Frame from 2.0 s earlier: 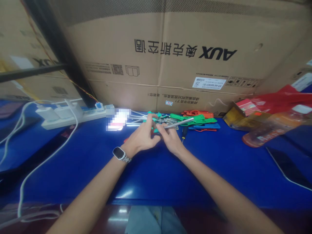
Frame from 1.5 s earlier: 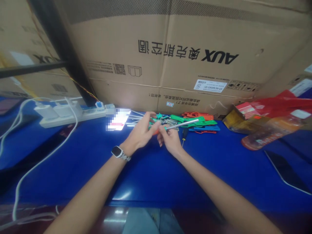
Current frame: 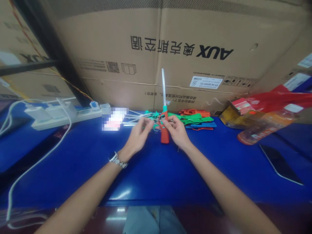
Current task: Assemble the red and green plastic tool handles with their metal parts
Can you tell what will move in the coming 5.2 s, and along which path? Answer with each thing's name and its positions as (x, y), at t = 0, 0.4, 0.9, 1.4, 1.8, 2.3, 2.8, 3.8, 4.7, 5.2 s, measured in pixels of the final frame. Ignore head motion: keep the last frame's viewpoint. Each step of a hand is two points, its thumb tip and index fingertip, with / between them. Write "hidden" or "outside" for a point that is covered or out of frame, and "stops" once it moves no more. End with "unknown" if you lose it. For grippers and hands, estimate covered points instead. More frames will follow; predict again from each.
red lighter with long metal nozzle: (165, 127) (155, 130) (150, 138) (156, 139) (150, 140) (146, 142) stops
black and yellow screwdriver: (181, 135) (181, 135) (181, 135) (182, 136) (177, 122) (171, 118) (171, 119) (174, 118) (177, 116) (175, 118)
left hand: (152, 122)/(152, 126) (140, 123)/(135, 139) (156, 130)/(148, 141) (171, 136)/(166, 136) (162, 145)/(158, 139) (152, 130)/(152, 132) (154, 131)/(153, 132) (157, 131)/(156, 134) (163, 135)/(160, 131) (162, 141)/(159, 138)
right hand: (163, 121)/(166, 123) (159, 136)/(160, 135) (152, 143)/(152, 137) (180, 133)/(184, 128) (175, 119)/(176, 117) (166, 118)/(168, 119) (166, 119)/(168, 119) (167, 120)/(169, 120) (169, 118)/(172, 115) (169, 120)/(171, 116)

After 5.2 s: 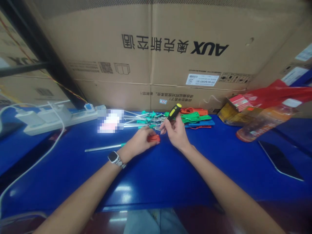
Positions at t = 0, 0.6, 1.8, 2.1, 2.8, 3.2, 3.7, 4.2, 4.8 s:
black and yellow screwdriver: (170, 118) (168, 118) (161, 118) (159, 118) (161, 117) stops
left hand: (159, 142)/(156, 139) (159, 142)/(156, 139) (161, 130)/(161, 131) (159, 130)/(159, 130) (162, 129)/(159, 129) (162, 130)/(162, 130) (161, 130)/(162, 133) (162, 129)/(162, 132) (157, 140)/(155, 137)
right hand: (164, 120)/(167, 116) (161, 122)/(164, 119) (155, 124)/(157, 124) (152, 123)/(161, 124) (154, 122)/(164, 124) (156, 122)/(159, 124) (158, 123)/(155, 122) (155, 122)/(157, 117) (152, 124)/(164, 124)

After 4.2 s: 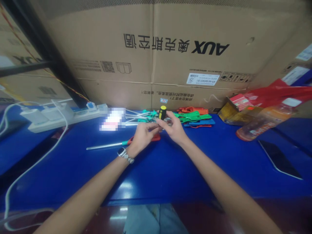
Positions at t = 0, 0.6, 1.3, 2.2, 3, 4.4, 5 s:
red lighter with long metal nozzle: (141, 140) (141, 138) (143, 141) (160, 128) (154, 109) (155, 112) (157, 112)
black and yellow screwdriver: (162, 117) (163, 117) (165, 118) (177, 143) (176, 143) (176, 143) (176, 139)
left hand: (163, 128)/(163, 130) (158, 138)/(156, 136) (161, 141)/(158, 139) (161, 131)/(166, 125) (143, 109)/(147, 110) (147, 110)/(149, 111) (157, 128)/(159, 125)
right hand: (156, 121)/(157, 115) (153, 122)/(164, 122) (155, 119)/(167, 122) (166, 133)/(163, 127) (165, 111)/(161, 109) (165, 109)/(164, 109) (169, 135)/(171, 130)

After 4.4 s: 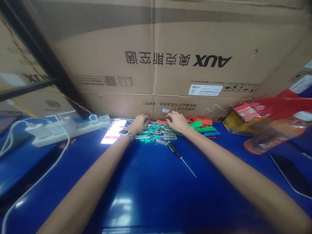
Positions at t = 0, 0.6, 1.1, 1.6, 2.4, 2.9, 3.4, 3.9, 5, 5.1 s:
black and yellow screwdriver: (179, 155) (179, 152) (179, 146) (182, 150) stops
green plastic handle shell: hidden hidden hidden hidden (202, 129) (200, 127) (182, 134) (163, 167) (158, 166) (158, 166)
green plastic handle shell: hidden hidden hidden hidden hidden (196, 137) (182, 144) (163, 139) (160, 125) (160, 124)
left hand: (149, 120)/(151, 121) (159, 141)/(161, 138) (156, 145)/(157, 144) (173, 133)/(176, 129) (191, 135)/(195, 127) (181, 132)/(183, 133) (167, 140)/(165, 141) (153, 170)/(154, 163) (149, 146)/(146, 151) (148, 144)/(146, 148)
right hand: (168, 119)/(166, 119) (171, 148)/(174, 142) (176, 146)/(176, 142) (197, 138)/(191, 137) (194, 127)/(193, 135) (199, 130)/(202, 134) (185, 139)/(190, 137) (158, 136)/(160, 134) (164, 133)/(167, 129) (167, 131)/(168, 126)

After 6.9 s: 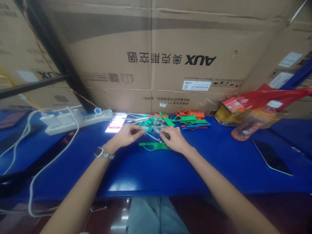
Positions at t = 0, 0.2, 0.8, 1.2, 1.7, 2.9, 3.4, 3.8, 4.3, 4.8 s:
metal nozzle tube with igniter assembly: (139, 130) (140, 132) (138, 136) (138, 138) (136, 142) (132, 142) (132, 142) (130, 145) (131, 146) (131, 141)
left hand: (146, 132)/(143, 137) (146, 133)/(143, 139) (145, 137)/(140, 143) (145, 139)/(143, 141) (155, 146)/(155, 145) (151, 146)/(150, 147) (150, 146)/(150, 149) (152, 148)/(153, 149) (153, 147)/(153, 150) (154, 149)/(156, 148)
right hand: (160, 136)/(158, 134) (159, 136)/(156, 131) (156, 147)/(158, 144) (158, 142)/(157, 140) (158, 143)/(157, 140) (158, 149)/(158, 149) (159, 149)/(153, 146) (161, 151)/(155, 146) (160, 152)/(156, 141) (157, 152)/(155, 143)

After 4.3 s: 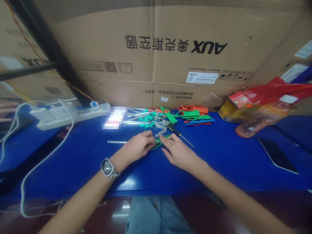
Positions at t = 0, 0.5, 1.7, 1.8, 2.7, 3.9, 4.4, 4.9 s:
metal nozzle tube with igniter assembly: (131, 142) (131, 138) (134, 135) (135, 134) (133, 135) stops
left hand: (154, 144)/(154, 147) (155, 146)/(157, 144) (155, 143)/(155, 146) (155, 143)/(154, 145) (155, 141)/(157, 137) (155, 143)/(153, 137) (156, 142)/(159, 140) (154, 142)/(158, 137)
right hand: (162, 149)/(157, 138) (159, 150)/(156, 139) (164, 140)/(159, 139) (165, 142)/(159, 139) (168, 140)/(162, 130) (160, 140)/(160, 139) (163, 144)/(159, 137) (164, 142)/(161, 137)

